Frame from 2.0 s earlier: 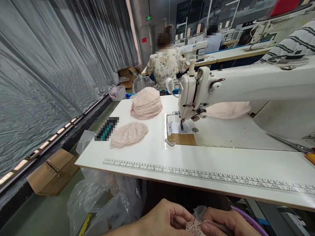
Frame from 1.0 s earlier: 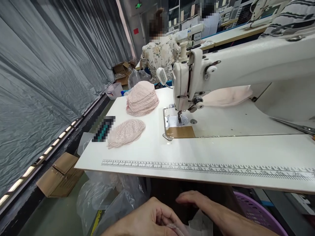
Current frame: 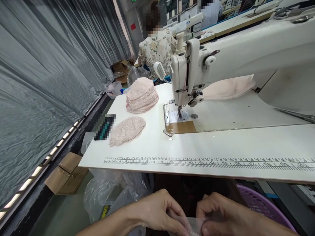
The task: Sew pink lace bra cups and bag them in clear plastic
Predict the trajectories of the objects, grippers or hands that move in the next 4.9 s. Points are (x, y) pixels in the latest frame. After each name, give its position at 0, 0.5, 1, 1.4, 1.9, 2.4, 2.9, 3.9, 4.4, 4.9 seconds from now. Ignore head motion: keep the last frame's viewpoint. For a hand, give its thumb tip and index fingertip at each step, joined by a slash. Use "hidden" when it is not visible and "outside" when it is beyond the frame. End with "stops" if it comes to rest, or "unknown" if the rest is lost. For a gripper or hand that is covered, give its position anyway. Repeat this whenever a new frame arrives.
pink lace bra cup with sheer mesh: (194, 229) (191, 228) (192, 230) (193, 231) outside (197, 232) (197, 228) (197, 220) (199, 226) (193, 233)
left hand: outside/(196, 235) (182, 233)/(181, 225) outside/(181, 232) outside/(189, 234) outside outside outside/(179, 229) (178, 233)/(169, 227) outside/(176, 233) outside/(181, 234)
right hand: (204, 235)/outside outside/(203, 235) outside outside outside outside outside/(221, 235) (223, 217)/(213, 219) (224, 220)/(215, 221) (204, 224)/(206, 232)

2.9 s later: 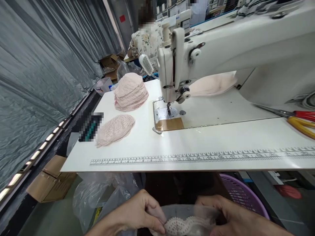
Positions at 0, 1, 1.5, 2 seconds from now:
pink lace bra cup with sheer mesh: (185, 224) (185, 216) (187, 222) (181, 229)
left hand: outside/(168, 226) (167, 232)/(159, 226) outside/(165, 231) outside/(170, 231)
right hand: outside/(206, 228) (208, 211)/(200, 213) (209, 214)/(201, 215) (192, 219)/(194, 226)

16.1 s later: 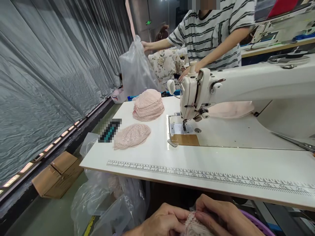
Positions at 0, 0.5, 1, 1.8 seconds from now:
pink lace bra cup with sheer mesh: (195, 227) (193, 222) (198, 231) (190, 234)
left hand: (188, 235)/outside (192, 221)/(191, 228) (191, 231)/(194, 233) outside/(187, 234)

